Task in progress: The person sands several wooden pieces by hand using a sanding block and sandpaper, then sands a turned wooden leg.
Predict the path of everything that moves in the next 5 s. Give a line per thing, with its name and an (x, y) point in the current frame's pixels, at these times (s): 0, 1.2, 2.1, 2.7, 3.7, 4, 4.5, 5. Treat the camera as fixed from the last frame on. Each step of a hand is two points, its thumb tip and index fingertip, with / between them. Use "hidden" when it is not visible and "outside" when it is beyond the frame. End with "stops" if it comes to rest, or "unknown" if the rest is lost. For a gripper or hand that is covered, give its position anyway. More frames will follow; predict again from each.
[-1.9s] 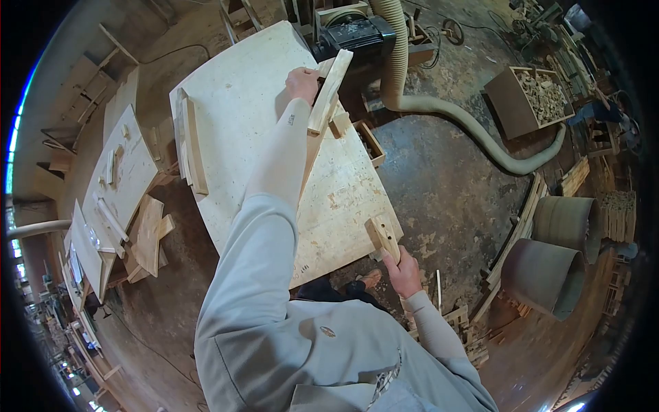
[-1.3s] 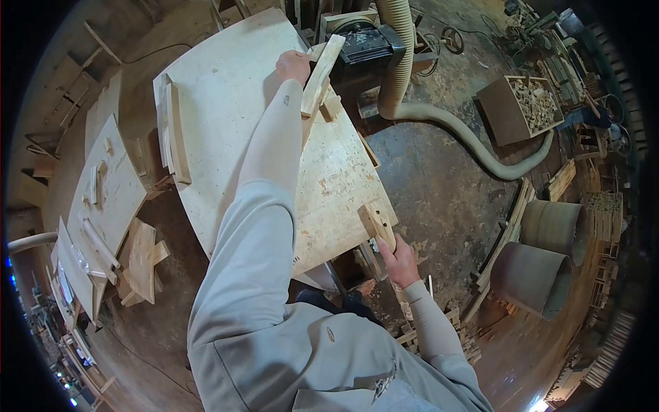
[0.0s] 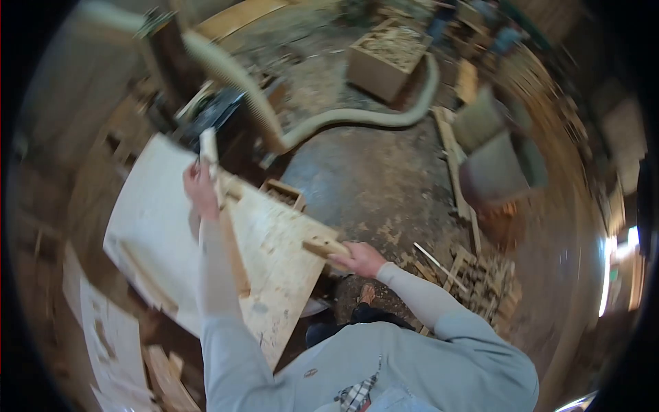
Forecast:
plywood sliding table with fence and turned handle: (216, 242) (352, 272) (364, 267) (262, 298) (239, 283) (238, 277) (245, 281) (261, 284)
flat wooden slat: hidden hidden hidden hidden (185, 262) (224, 228) (234, 225) (239, 216)
left hand: (207, 164)/(199, 164) (429, 241)/(422, 232) (428, 241)/(421, 235) (291, 283)/(275, 278) (202, 275)/(188, 261) (233, 239)/(223, 224) (239, 231)/(231, 217) (243, 225)/(232, 221)
right hand: (332, 258)/(341, 252) (447, 269)/(448, 266) (445, 278)/(429, 271) (392, 300)/(392, 282) (370, 290)/(379, 278) (372, 288)/(380, 276) (376, 288)/(382, 274) (386, 281)/(387, 272)

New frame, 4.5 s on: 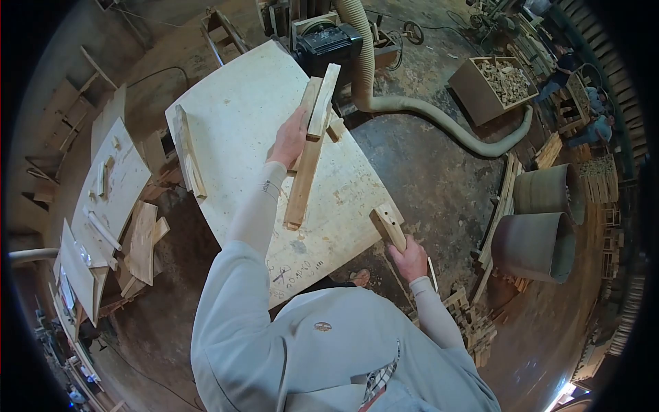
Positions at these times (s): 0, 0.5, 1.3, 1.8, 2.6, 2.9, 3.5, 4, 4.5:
plywood sliding table with fence and turned handle: (280, 170) (296, 175) (261, 124) (257, 94) (305, 138) (304, 163) (286, 164) (282, 155) (267, 127)
flat wooden slat: (305, 115) (311, 115) (279, 75) (267, 66) (290, 93) (305, 111) (303, 110) (302, 101) (287, 78)
left hand: (306, 123)/(306, 108) (310, 122)/(302, 115) (279, 80)/(273, 78) (265, 71)/(264, 68) (289, 92)/(284, 80) (298, 119)/(288, 109) (295, 141)/(289, 129) (302, 113)/(299, 102) (285, 90)/(286, 78)
right hand: (390, 245)/(401, 237) (403, 243)/(407, 238) (363, 188)/(370, 187) (345, 158)/(353, 162) (392, 201)/(394, 205) (399, 229)/(401, 229) (393, 234)/(398, 233) (388, 231)/(393, 227) (369, 199)/(376, 199)

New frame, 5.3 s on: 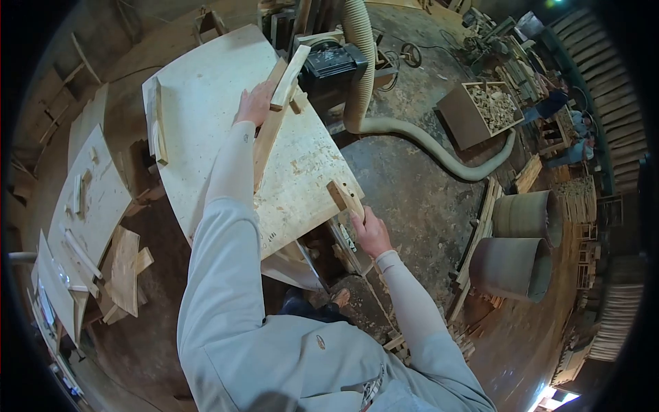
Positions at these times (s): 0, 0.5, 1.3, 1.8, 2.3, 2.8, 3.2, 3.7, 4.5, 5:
plywood sliding table with fence and turned handle: (249, 142) (252, 141) (278, 191) (274, 177) (244, 123) (248, 132) (248, 129) (261, 154) (282, 187) (278, 182)
flat wooden slat: (271, 82) (279, 84) (305, 124) (308, 107) (291, 88) (276, 72) (277, 69) (301, 86) (310, 119) (310, 109)
left hand: (271, 91)/(273, 80) (277, 94)/(271, 80) (301, 146)/(298, 127) (304, 126)/(304, 109) unknown
right hand: (354, 213)/(362, 216) (364, 220)/(368, 219) (392, 270)/(396, 269) (388, 260)/(391, 256) (354, 202)/(360, 204) (353, 208)/(361, 211) (356, 204)/(362, 207) (376, 239)/(381, 241) (391, 267)/(395, 265) (388, 264)/(392, 263)

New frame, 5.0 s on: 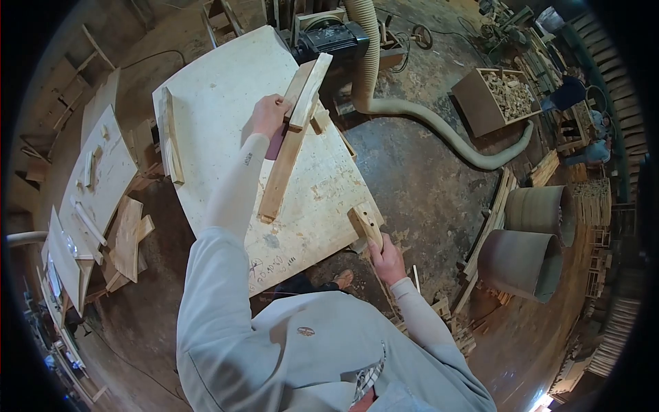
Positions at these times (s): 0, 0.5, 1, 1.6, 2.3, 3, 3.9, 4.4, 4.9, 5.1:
plywood sliding table with fence and turned handle: (263, 157) (247, 115) (241, 104) (266, 94) (246, 98) (239, 122) (254, 138) (256, 137) (237, 100) (239, 105)
flat wooden slat: (295, 88) (281, 58) (274, 47) (279, 44) (275, 45) (273, 61) (291, 71) (292, 69) (274, 42) (274, 47)
left hand: (292, 102)/(285, 102) (277, 67)/(271, 65) (270, 55)/(266, 56) (275, 49)/(272, 50) (271, 52)/(269, 54) (271, 68)/(266, 68) (285, 81)/(281, 84) (288, 76)/(282, 79) (271, 48)/(266, 52) (272, 50)/(267, 54)
right hand: (370, 241)/(377, 242) (347, 198)/(356, 200) (335, 178)/(345, 182) (348, 168)/(356, 173) (338, 175)/(348, 180) (345, 198)/(352, 200) (361, 225)/(369, 227) (362, 225)/(368, 223) (334, 173)/(344, 179) (336, 178)/(346, 182)

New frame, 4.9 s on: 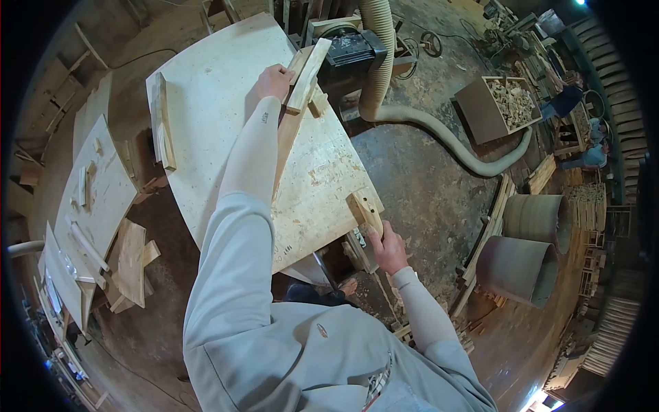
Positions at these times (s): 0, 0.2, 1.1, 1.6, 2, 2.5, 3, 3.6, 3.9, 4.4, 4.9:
plywood sliding table with fence and turned handle: (259, 139) (263, 150) (274, 183) (298, 212) (305, 206) (288, 164) (269, 147) (264, 151) (252, 141) (293, 194) (321, 221)
flat wooden slat: (297, 65) (297, 71) (306, 86) (318, 114) (324, 102) (315, 78) (301, 65) (297, 67) (297, 65) (319, 101) (336, 104)
left hand: (293, 73)/(288, 76) (295, 75)/(288, 78) (303, 96)/(297, 87) (307, 123)/(303, 122) (317, 111)/(313, 113) (305, 84)/(303, 86) (293, 68)/(291, 70) (294, 68)/(291, 70) (294, 70)/(291, 66) (314, 105)/(309, 106) (330, 109)/(327, 112)
right hand: (371, 229)/(378, 231) (373, 232)/(379, 233) (383, 256)/(387, 252) (395, 276)/(399, 272) (396, 278)/(400, 274) (385, 254)/(389, 249) (373, 231)/(380, 232) (374, 232)/(379, 229) (371, 235)/(377, 231) (393, 270)/(396, 266) (403, 287)/(407, 282)

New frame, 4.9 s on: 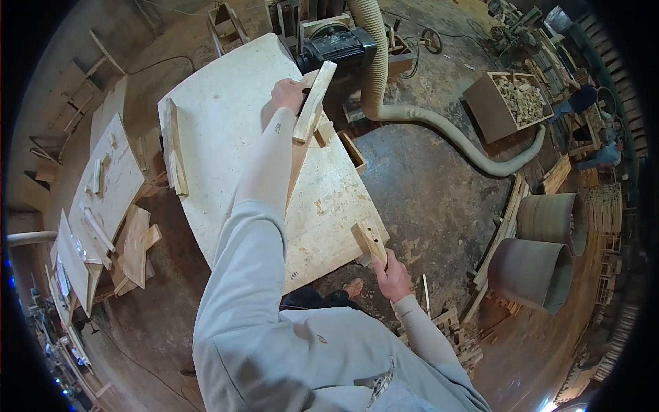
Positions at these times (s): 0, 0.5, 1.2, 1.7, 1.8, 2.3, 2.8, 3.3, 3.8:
plywood sliding table with fence and turned handle: (270, 165) (239, 102) (238, 102) (260, 103) (263, 106) (290, 179) (293, 207) (279, 189) (294, 189)
flat wooden slat: (309, 80) (290, 51) (287, 49) (288, 50) (290, 52) (301, 76) (315, 108) (314, 102) (413, 211)
left hand: (304, 85)/(301, 88) (285, 54)/(283, 58) (284, 48)/(281, 51) (290, 49)/(286, 54) (293, 52)/(289, 55) (307, 81)/(300, 85) (314, 118)/(307, 98) (315, 110)/(318, 95) (405, 216)/(424, 204)
right hand: (374, 259)/(381, 255) (342, 200)/(351, 198) (339, 192)/(349, 197) (350, 196)/(359, 200) (356, 203)/(364, 206) (385, 251)/(389, 245) (389, 281)/(394, 274) (386, 275)/(392, 264) (413, 266)/(424, 252)

